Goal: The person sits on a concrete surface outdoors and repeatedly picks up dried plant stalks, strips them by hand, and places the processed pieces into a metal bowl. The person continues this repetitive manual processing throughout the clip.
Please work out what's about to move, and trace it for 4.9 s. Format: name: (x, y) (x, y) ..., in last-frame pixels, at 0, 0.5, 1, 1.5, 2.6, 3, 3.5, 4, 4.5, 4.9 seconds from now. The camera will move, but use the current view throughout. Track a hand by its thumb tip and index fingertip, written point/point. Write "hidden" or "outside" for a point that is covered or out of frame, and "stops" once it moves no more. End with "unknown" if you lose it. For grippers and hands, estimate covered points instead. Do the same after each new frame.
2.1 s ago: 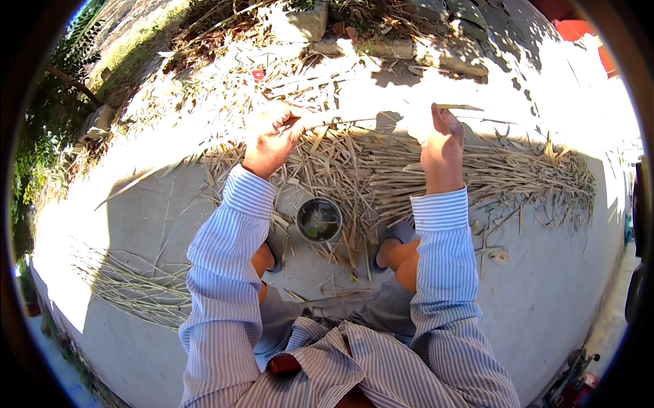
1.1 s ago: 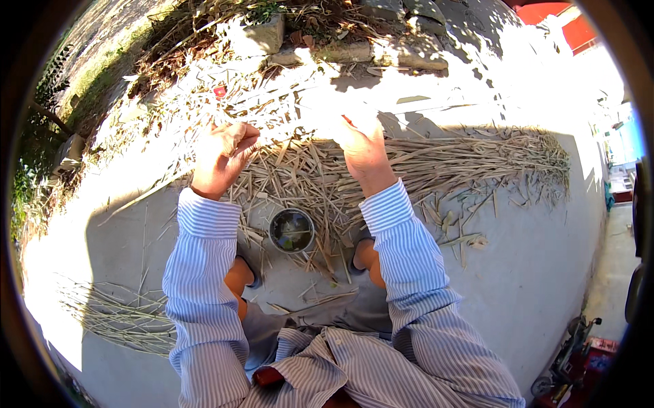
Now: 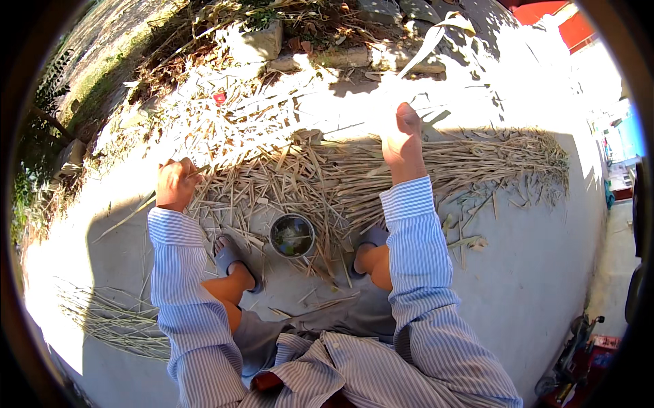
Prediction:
long dried reed stalk: (301, 131) (286, 134) (290, 133) (288, 139) (275, 136) (274, 140) (281, 142) (220, 171) (212, 169) (261, 142)
left hand: (204, 176)/(196, 173) (278, 145)/(275, 140) (244, 146)/(242, 144) (257, 148)/(252, 133) (247, 155)/(239, 143) (192, 137)/(195, 138) (262, 152)/(257, 146) (283, 148)/(272, 143) (270, 138)/(264, 138) (247, 157)/(241, 152)
right hand: (383, 105)/(377, 101) (326, 124)/(317, 116) (365, 111)/(361, 106) (310, 128)/(304, 121) (346, 120)/(340, 104) (364, 119)/(359, 115) (333, 118)/(326, 109) (339, 136)/(338, 128) (333, 121)/(330, 120) (339, 113)/(334, 106)

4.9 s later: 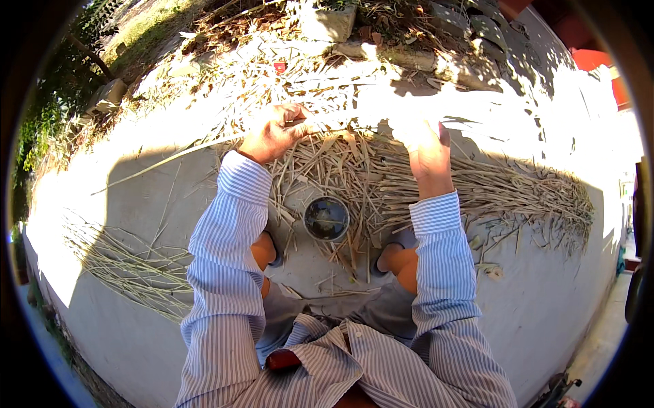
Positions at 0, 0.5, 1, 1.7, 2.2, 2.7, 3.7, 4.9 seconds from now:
long dried reed stalk: (332, 118) (332, 120) (328, 122) (358, 116) (351, 117) (351, 122) (341, 116) (359, 117)
left hand: (314, 130)/(308, 123) (239, 80)/(239, 87) (241, 118)/(238, 116) (256, 99)/(253, 98) (299, 131)/(294, 125) (319, 119)/(314, 117) (313, 120)/(309, 115) (349, 117)/(351, 112)
right hand: (416, 111)/(410, 103) (424, 115)/(419, 109) (419, 114)/(415, 108) (416, 113)/(411, 100) (414, 112)/(410, 99) (403, 119)/(400, 107) (405, 113)/(401, 100) (402, 118)/(395, 111)

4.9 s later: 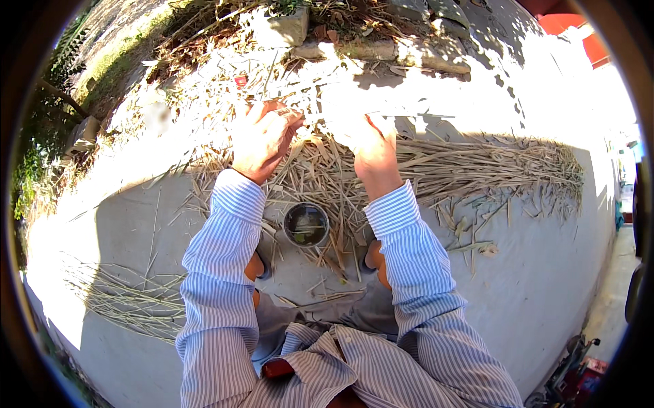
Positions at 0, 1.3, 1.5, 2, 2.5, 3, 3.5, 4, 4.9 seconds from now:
long dried reed stalk: (310, 120) (302, 139) (303, 135) (304, 137) (304, 127) (319, 128) (293, 137) (220, 172) (203, 197)
left hand: (299, 122)/(298, 117) (289, 144)/(283, 136) (302, 136)/(299, 133) (194, 96)/(189, 98) (305, 135)/(301, 126) (319, 130)/(322, 126) (286, 137)/(280, 125) (289, 148)/(286, 139) (265, 163)/(264, 160)
right hand: (355, 112)/(347, 107) (366, 105)/(361, 92) (359, 108)/(354, 96) (365, 112)/(366, 101) (352, 110)/(347, 100) (363, 108)/(351, 108) (363, 104)/(361, 98) (371, 104)/(374, 118) (318, 119)/(316, 117)

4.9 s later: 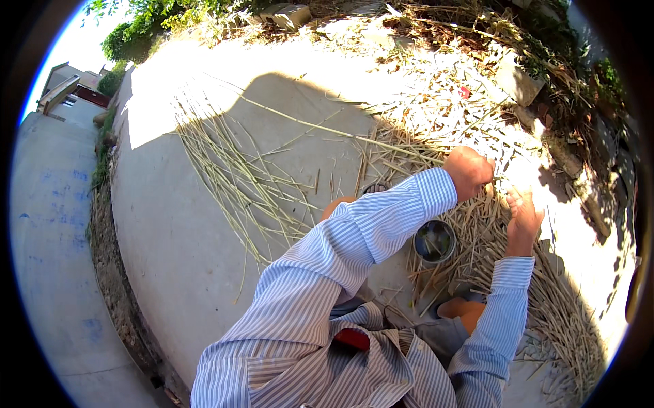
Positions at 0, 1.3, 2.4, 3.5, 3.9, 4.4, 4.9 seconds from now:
long dried reed stalk: hidden hidden hidden (557, 305) (556, 213) (515, 176) (518, 186)
left hand: (480, 178)/(482, 175) (342, 154)/(339, 144) (450, 203)/(458, 199) (517, 196)/(518, 185) (549, 220)/(561, 208) (500, 168)/(497, 159) (499, 139)/(491, 139)
right hand: (527, 184)/(524, 180) (580, 281)/(578, 275) (500, 314)/(497, 313) (568, 316)/(569, 314) (572, 236)/(565, 223) (564, 247)/(561, 239) (560, 233)/(557, 225)

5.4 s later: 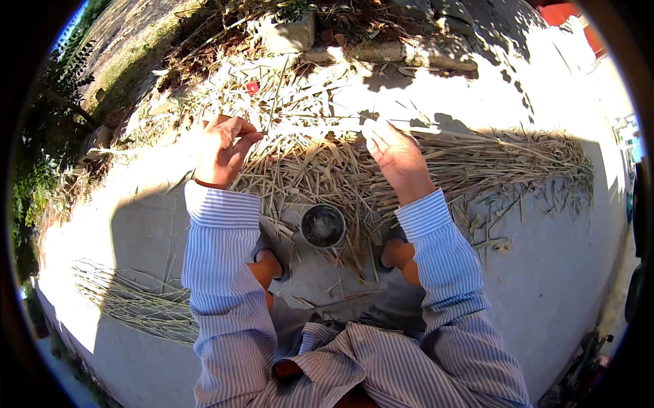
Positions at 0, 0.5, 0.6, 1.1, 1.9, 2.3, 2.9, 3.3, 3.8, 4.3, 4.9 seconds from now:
long dried reed stalk: (301, 131) (305, 142) (303, 141) (311, 138) (319, 136) (303, 133) (313, 121) (326, 133) (305, 141) (313, 138) (328, 124)
left hand: (261, 141)/(255, 134) (283, 149)/(274, 146) (279, 146)/(269, 145) (299, 147)/(289, 139) (301, 124)/(294, 123) (251, 103)/(230, 86) (263, 134)/(256, 124) (307, 142)/(302, 135) (231, 96)/(215, 84) (263, 121)/(259, 116) (263, 139)/(257, 135)
right hand: (385, 124)/(375, 121) (370, 131)/(359, 126) (369, 131)/(359, 124) (360, 133)/(349, 129) (389, 129)/(379, 132) (388, 128)/(380, 130) (413, 110)/(404, 106) (396, 125)/(387, 125) (385, 125)/(375, 127) (409, 109)/(400, 107) (461, 101)/(453, 103)

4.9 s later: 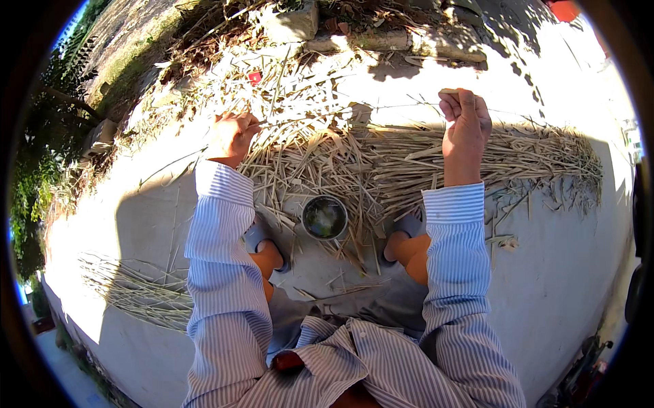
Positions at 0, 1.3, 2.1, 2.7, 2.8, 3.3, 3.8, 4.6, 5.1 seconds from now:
long dried reed stalk: (327, 112) (332, 115) (325, 116) (333, 106) (329, 108) (318, 112) (305, 116) (304, 112) (321, 108)
left hand: (262, 128)/(256, 124) (310, 127)/(280, 83) (246, 97)/(244, 96) (252, 133)/(244, 130) (254, 136)/(248, 129) (279, 98)/(278, 100) (187, 99)/(190, 102) (254, 111)/(237, 99) (290, 128)/(284, 115)
right hand: (468, 90)/(460, 92) (393, 94)/(387, 92) (416, 86)/(411, 85) (417, 84)/(411, 87) (413, 86)/(407, 89) (386, 93)/(377, 88) (395, 96)/(385, 85) (402, 93)/(394, 83) (374, 97)/(370, 91)

